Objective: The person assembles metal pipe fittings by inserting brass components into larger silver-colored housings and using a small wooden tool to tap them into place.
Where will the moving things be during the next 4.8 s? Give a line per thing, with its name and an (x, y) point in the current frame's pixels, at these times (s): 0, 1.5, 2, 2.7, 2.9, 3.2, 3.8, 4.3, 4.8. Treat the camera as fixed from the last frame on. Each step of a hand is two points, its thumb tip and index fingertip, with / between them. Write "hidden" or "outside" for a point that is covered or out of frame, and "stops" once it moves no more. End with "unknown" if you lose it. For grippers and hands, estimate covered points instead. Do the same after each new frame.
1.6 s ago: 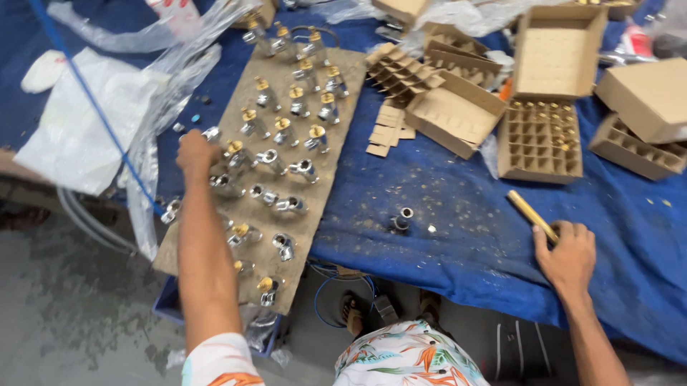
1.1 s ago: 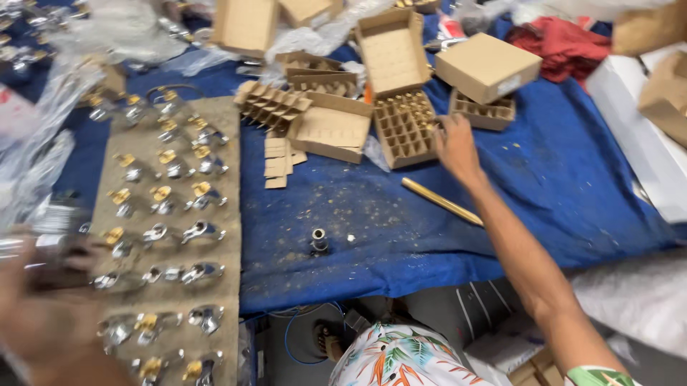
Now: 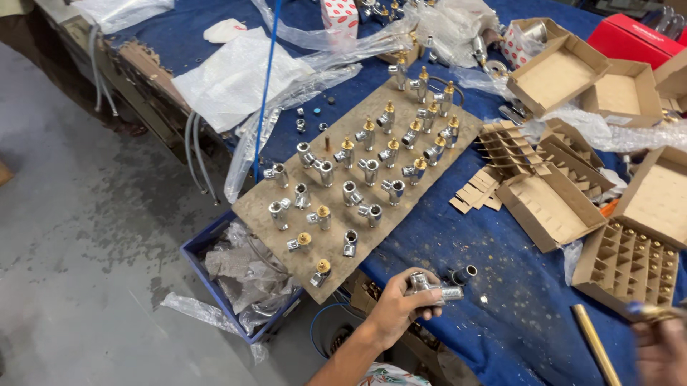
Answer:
brass-colored rod tool: (594, 345) (594, 345) (594, 345) (594, 345) (594, 345) (591, 353) (581, 354) (559, 347) (502, 307)
chrome valve housing: (435, 292) (468, 288) (463, 278) (461, 284) (449, 251) (462, 240) (474, 263) stops
brass valve cartridge: (651, 312) (496, 320) (496, 314) (480, 315) (459, 276) hidden hidden hidden hidden
left hand: (438, 293)/(438, 285) (473, 294)/(464, 274) (470, 287)/(464, 261) (469, 293)/(464, 270) (461, 262)/(460, 242) (475, 254)/(475, 233) (471, 266)/(481, 257) (486, 273)/(481, 251) (480, 274)/(485, 261)
right hand: (683, 340)/(664, 326) (499, 315)/(504, 313) (485, 316)/(495, 310) (492, 306)/(454, 322) (502, 323)/(477, 320) (591, 370)/(599, 375) (588, 368)/(593, 375) (539, 358)/(546, 372) (496, 317)/(495, 338)

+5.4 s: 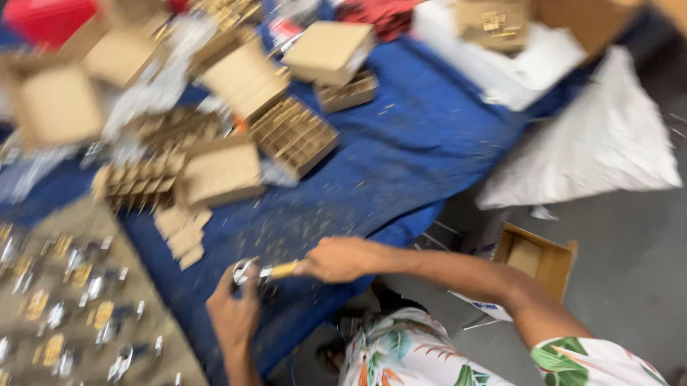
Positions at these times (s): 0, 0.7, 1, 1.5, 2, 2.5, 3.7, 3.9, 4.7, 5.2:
brass-colored rod tool: (290, 269) (305, 262) (312, 264) (305, 258) (319, 261) (335, 199) (333, 187) (334, 187) (345, 198) (345, 198)
chrome valve housing: (247, 273) hidden hidden hidden (237, 271) outside outside outside outside outside
chrome valve housing: (63, 362) (63, 362) (63, 362) (63, 362) (63, 362) (63, 362) (63, 362) (63, 362) outside (221, 348)
left hand: (252, 260)/(248, 251) (280, 204)/(260, 199) (284, 212)/(262, 200) (279, 213)/(258, 196) (259, 268)/(246, 252) (11, 380)/(11, 367) outside outside outside (212, 364)/(210, 338)
right hand: (298, 270)/(320, 271) (299, 268)/(327, 269) (305, 270)/(334, 270) (295, 266)/(310, 261) (325, 265)/(350, 272) (341, 202)/(351, 193) (336, 199)/(348, 184) (336, 199)/(348, 184) (304, 136)/(302, 128) (291, 114)/(287, 115)

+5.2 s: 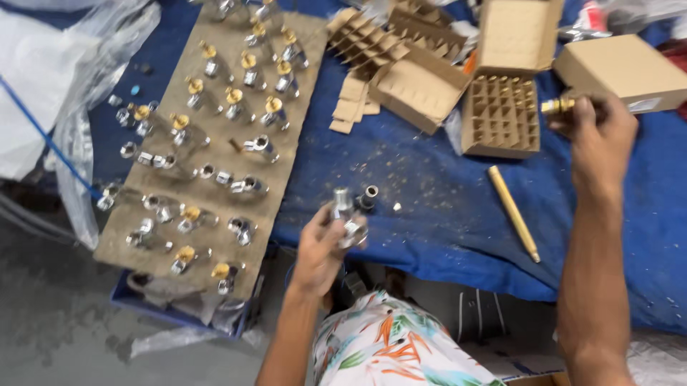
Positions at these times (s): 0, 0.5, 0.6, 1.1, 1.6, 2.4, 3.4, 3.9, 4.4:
brass-colored rod tool: (514, 213) (514, 213) (514, 213) (514, 213) (514, 213) (506, 197) (412, 218) (436, 219) (440, 219)
chrome valve housing: (346, 218) (357, 214) (356, 215) (362, 223) (363, 221) (367, 167) (372, 185) hidden hidden
brass valve cartridge: (559, 106) (396, 221) (391, 220) (391, 228) (401, 226) hidden hidden hidden hidden
left hand: (338, 223)/(346, 204) (362, 211)/(349, 201) (365, 213)/(350, 200) (367, 222)/(352, 207) (370, 222)/(353, 204) (380, 175)/(371, 154) (383, 201)/(386, 186) (457, 177)/(442, 155) (453, 169)/(448, 155)
right hand: (572, 104)/(564, 102) (393, 234)/(402, 215) (389, 233)/(393, 215) (396, 222)/(398, 220) (392, 218)/(398, 225) (506, 216)/(521, 211) (420, 226)/(433, 244) (439, 223)/(453, 245) (444, 221)/(457, 252)

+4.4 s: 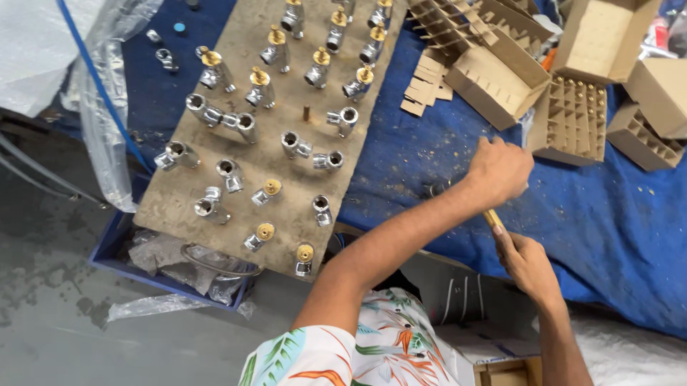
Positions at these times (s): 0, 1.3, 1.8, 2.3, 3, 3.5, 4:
brass-colored rod tool: (496, 224) (551, 216) (546, 199) (549, 198) (550, 198) (554, 210) (554, 210)
chrome valve housing: hidden (485, 161) (291, 51) (287, 97) (301, 96) (317, 96) (317, 96)
chrome valve housing: (345, 119) (345, 119) (345, 119) (345, 119) (372, 124) (575, 97) (485, 235)
left hand: (519, 177)/(514, 162) (500, 178)/(496, 162) (324, 67)/(304, 34) (290, 110)/(294, 91) (333, 124)/(343, 105) (441, 71)/(435, 73) (435, 231)/(428, 214)
right hand: (501, 227)/(506, 257) (547, 225)/(558, 235) (553, 215)/(560, 209) (556, 214)/(561, 209) (557, 213)/(563, 209) (616, 154)/(624, 146) (574, 114)/(581, 108)

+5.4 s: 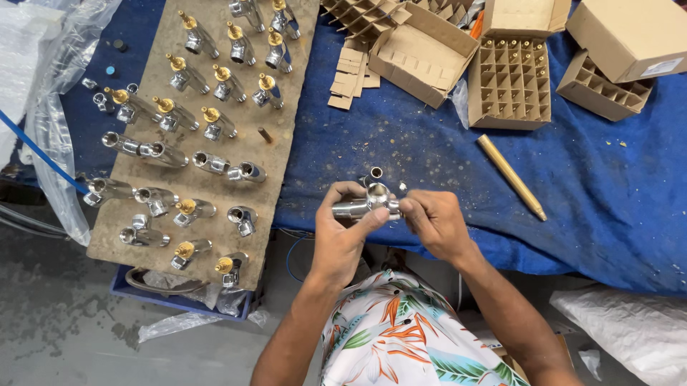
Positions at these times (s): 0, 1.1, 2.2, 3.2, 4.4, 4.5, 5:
brass-colored rod tool: (512, 177) (497, 167) (417, 207) (439, 200) (468, 213) (483, 201) (496, 177)
chrome valve housing: (366, 205) (342, 149) (386, 153) hidden (396, 155) (400, 145) (265, 105)
left hand: (379, 210)/(361, 190) (357, 146)/(346, 137) (390, 149)/(382, 149) (458, 143)/(450, 133) (414, 168)/(412, 140) (412, 165)/(409, 140) (273, 115)/(254, 86)
right hand: (401, 202)/(400, 213) (496, 182)/(513, 174) (430, 218)/(439, 235) (437, 206)/(451, 239) (477, 227)/(483, 256) (488, 220)/(497, 246) (504, 182)/(514, 182)

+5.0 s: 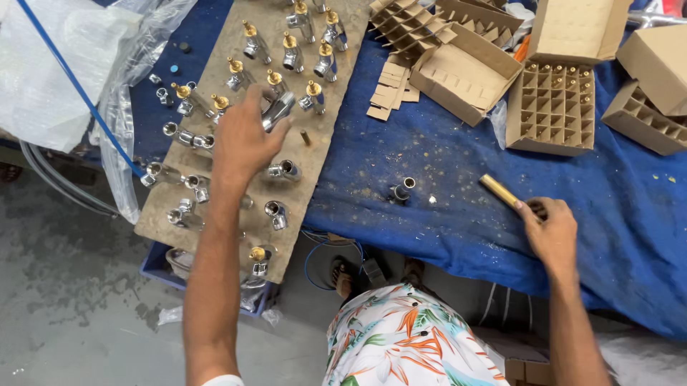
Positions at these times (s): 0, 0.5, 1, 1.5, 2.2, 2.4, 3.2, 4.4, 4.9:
brass-colored rod tool: (510, 198) (515, 206) (519, 199) (528, 208) (528, 208) (528, 208) (528, 208) (523, 202) (514, 203)
chrome valve housing: (277, 110) (302, 127) (306, 133) stops
chrome valve housing: (283, 170) (283, 170) (286, 167) (263, 145) (369, 254) (381, 223) (400, 240) (419, 173) (428, 183)
brass valve cartridge: hidden hidden hidden hidden (572, 70) (552, 100) (436, 248) hidden hidden
left hand: (291, 120)/(276, 92) (297, 137)/(298, 118) (291, 186)/(279, 157) (262, 161)/(250, 143) (365, 250)/(370, 241) (374, 223)/(381, 215) (415, 253)/(409, 229) (419, 187)/(419, 168) (417, 178)/(431, 179)
right hand: (519, 205)/(530, 205) (517, 204)/(525, 209) (521, 196)/(528, 200) (572, 169)/(576, 169) (590, 57)/(593, 56) (577, 91)/(568, 93) (427, 254)/(434, 247) (533, 218)/(548, 205) (532, 215)/(533, 232)

